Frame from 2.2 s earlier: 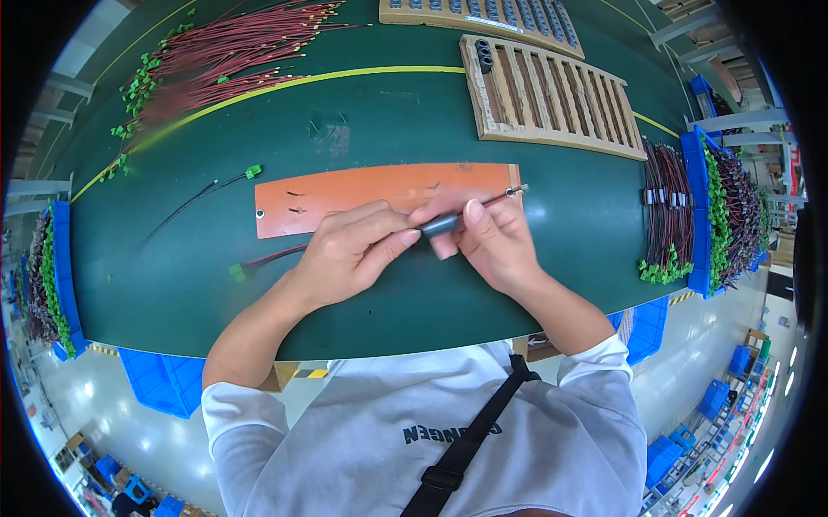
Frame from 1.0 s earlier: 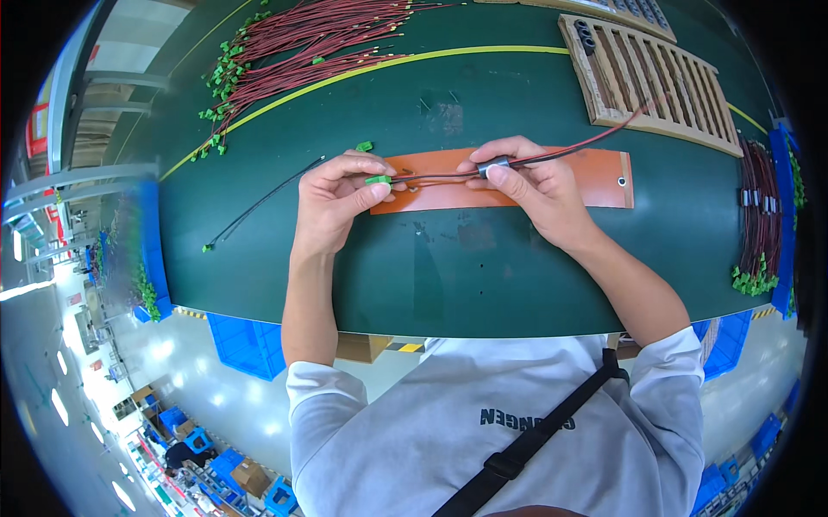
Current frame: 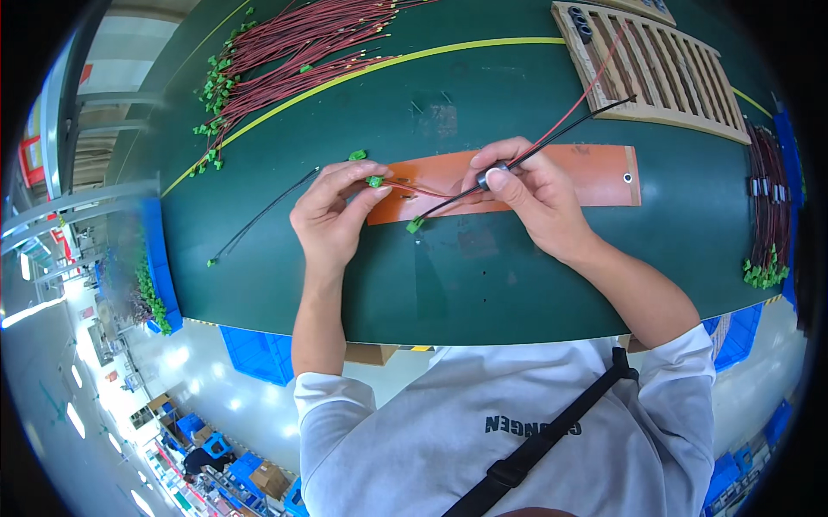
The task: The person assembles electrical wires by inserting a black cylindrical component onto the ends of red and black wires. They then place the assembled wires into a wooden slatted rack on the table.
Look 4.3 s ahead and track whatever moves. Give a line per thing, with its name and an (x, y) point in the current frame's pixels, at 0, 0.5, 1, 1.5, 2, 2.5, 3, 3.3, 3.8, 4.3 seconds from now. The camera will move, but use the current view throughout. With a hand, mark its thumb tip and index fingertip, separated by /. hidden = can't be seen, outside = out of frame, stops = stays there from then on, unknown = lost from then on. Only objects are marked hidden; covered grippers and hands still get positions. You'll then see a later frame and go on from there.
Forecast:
black cylindrical ferrite core: (492, 177) (492, 175) (493, 172) (490, 176) (486, 180) (467, 200) (447, 199) (455, 190) (468, 176) (467, 171)
red and black wire pair with green connectors: (511, 165) (513, 163) (515, 163) (512, 171) (509, 171) (464, 181) (422, 177) (418, 165) (423, 112) (424, 121)
left hand: (383, 190)/(377, 169) (400, 189)/(395, 170) (403, 215)/(402, 191) (392, 209)/(383, 164) (406, 207)/(392, 153) (408, 196)/(410, 173) (333, 157)/(339, 132) (302, 173)/(302, 159) (438, 195)/(430, 189) (437, 198)/(432, 190)
right hand: (494, 174)/(478, 165) (492, 168)/(478, 162) (495, 168)/(480, 163) (490, 177)/(478, 158) (484, 185)/(470, 170) (453, 204)/(442, 187) (452, 205)/(455, 201) (462, 184)/(468, 186) (458, 145)/(456, 171) (459, 143)/(456, 167)

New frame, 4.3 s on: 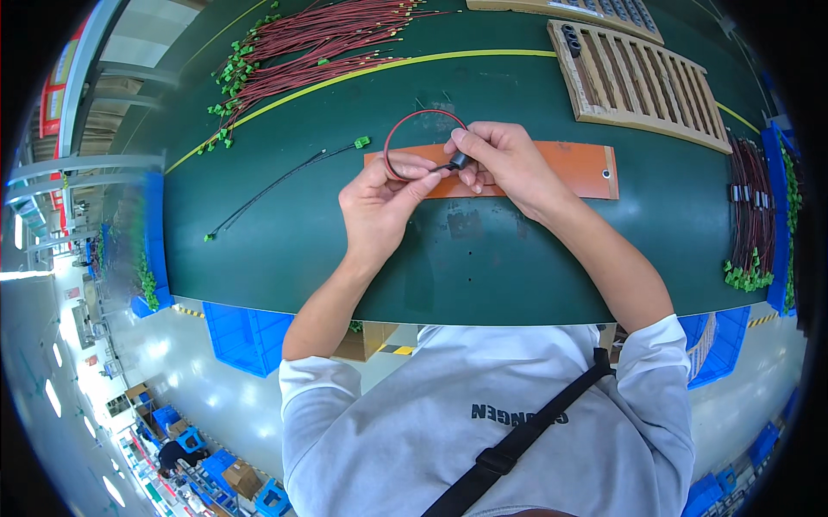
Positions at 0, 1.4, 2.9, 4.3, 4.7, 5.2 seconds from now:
black cylindrical ferrite core: (461, 159) (454, 151) hidden hidden hidden (486, 168)
red and black wire pair with green connectors: (427, 111) (429, 118) (500, 168) (489, 173) (498, 175) (483, 172)
left hand: (432, 180)/(428, 171) (452, 168)/(446, 152) (515, 167)/(519, 167) (515, 173)/(521, 175) (511, 155)/(518, 155) (468, 177)/(469, 167)
right hand: (456, 133)/(451, 155) (456, 134)/(463, 144) (548, 160)/(547, 161) (549, 159)/(543, 163) (549, 157)/(551, 162) (553, 162)/(564, 166)

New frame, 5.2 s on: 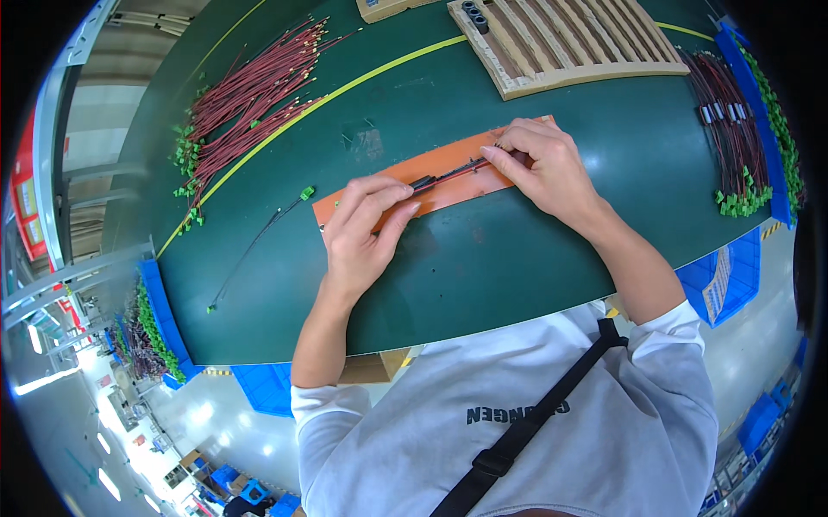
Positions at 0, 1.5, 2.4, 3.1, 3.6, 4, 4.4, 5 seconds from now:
black cylindrical ferrite core: (422, 185) (437, 174) (460, 172) stops
red and black wire pair with green connectors: (422, 189) (437, 178) (448, 175) (447, 176) (451, 172) (454, 175) (455, 176) (448, 176)
left hand: (407, 199)/(403, 191) (433, 183)/(435, 177) (454, 181)/(450, 157) (443, 185)/(441, 170) (441, 175)/(440, 168) (440, 177)/(441, 173) (446, 184)/(443, 174) (447, 183)/(444, 154)
right hand: (492, 153)/(506, 153) (501, 155)/(518, 157) (528, 141)/(547, 151) (508, 151)/(526, 156) (507, 151)/(524, 155) (510, 152)/(528, 156) (521, 147)/(540, 153) (530, 141)/(551, 151)

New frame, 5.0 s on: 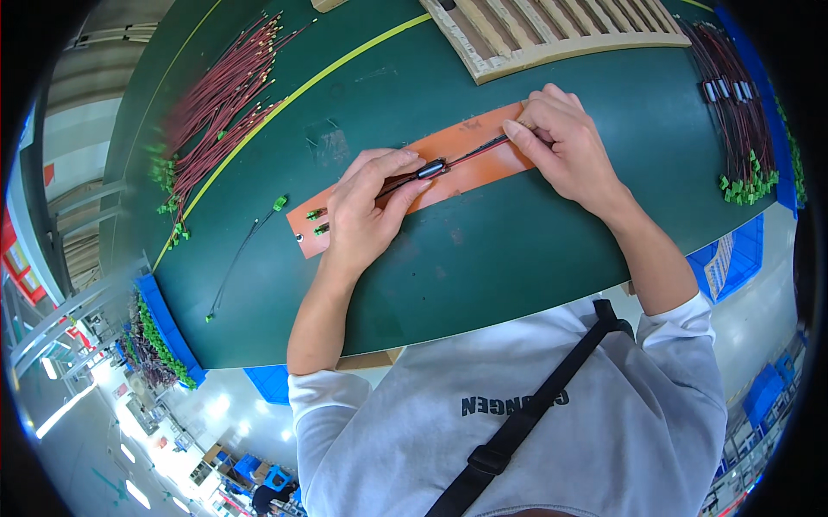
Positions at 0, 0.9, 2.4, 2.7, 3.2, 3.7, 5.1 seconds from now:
red and black wire pair with green connectors: (420, 174) (446, 163) (429, 169) (429, 170) (420, 171) (431, 169) (422, 174)
left hand: (421, 181)/(413, 152) (493, 133)/(493, 142) (504, 125)/(502, 126) (507, 136)/(502, 140) (503, 140)/(497, 148) (462, 151)/(456, 125) (434, 182)/(434, 156)
right hand: (510, 128)/(534, 138) (506, 124)/(524, 129) (508, 119)/(516, 117) (513, 119)/(519, 120) (506, 127)/(525, 134) (504, 118)/(524, 125) (503, 117)/(505, 136)

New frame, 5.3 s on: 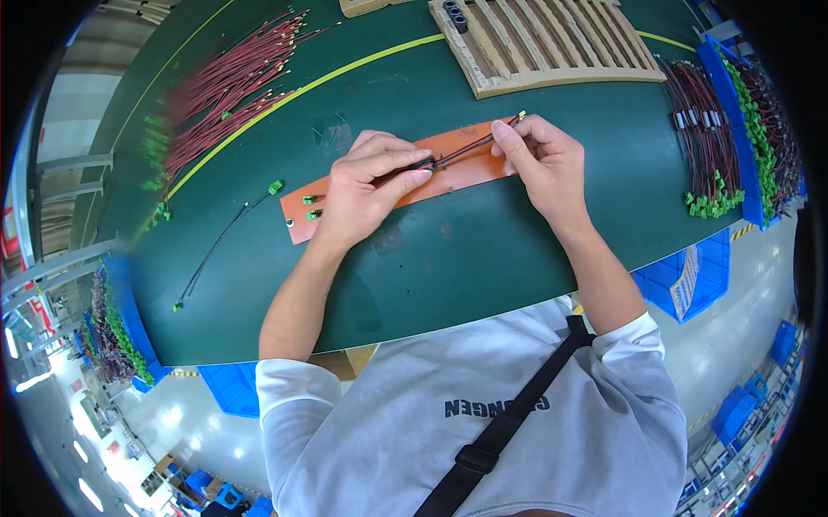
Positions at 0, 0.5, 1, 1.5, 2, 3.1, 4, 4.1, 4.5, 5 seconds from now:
black cylindrical ferrite core: (422, 164) (426, 165) (430, 165) (428, 167) (418, 168) (411, 178) (420, 186) (421, 182) (416, 167) (408, 156)
red and black wire pair with green connectors: (417, 168) (445, 141) (430, 165) (428, 167) (420, 167) (411, 177) (420, 186) (421, 182) (418, 167) (408, 156)
left hand: (424, 177)/(427, 154) (485, 142)/(482, 135) (485, 140)/(483, 140) (485, 132)/(482, 137) (425, 171)/(431, 158) (418, 178)/(433, 173) (427, 199)/(437, 175) (427, 197)/(437, 173) (424, 174)/(429, 157) (410, 156)/(425, 134)
right hand: (496, 128)/(499, 146) (498, 131)/(505, 141) (504, 130)/(501, 133) (501, 130)/(502, 136) (513, 120)/(489, 125) (494, 104)/(469, 108) (478, 121)/(465, 140) (487, 116)/(470, 137) (493, 113)/(471, 128) (493, 114)/(473, 125)

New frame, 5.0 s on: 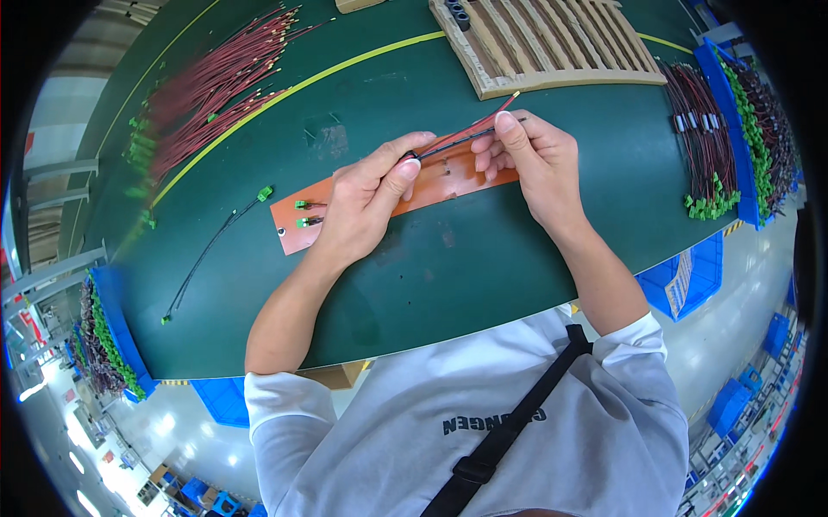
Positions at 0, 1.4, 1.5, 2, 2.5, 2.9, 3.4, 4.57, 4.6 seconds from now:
black cylindrical ferrite core: (409, 159) (414, 161) (424, 165) (429, 179) (426, 169) (430, 175) (432, 167) (333, 175) (372, 186)
red and black wire pair with green connectors: (409, 159) (406, 168) (424, 165) (421, 182) (419, 174) (424, 176) (424, 169) (336, 165) (375, 177)
left hand: (412, 159)/(427, 136) (423, 180)/(427, 134) (426, 183)/(431, 137) (435, 195)/(441, 166) (434, 186)/(438, 156) (434, 187)/(439, 166) (429, 178)/(420, 181) (325, 180)/(336, 199) (353, 197)/(364, 218)
right hand: (501, 116)/(478, 127) (471, 148)/(458, 124) (458, 157)/(448, 136) (498, 116)/(475, 134) (512, 112)/(485, 130) (514, 116)/(493, 139) (519, 116)/(493, 133) (413, 214)/(386, 172) (408, 220)/(381, 177)

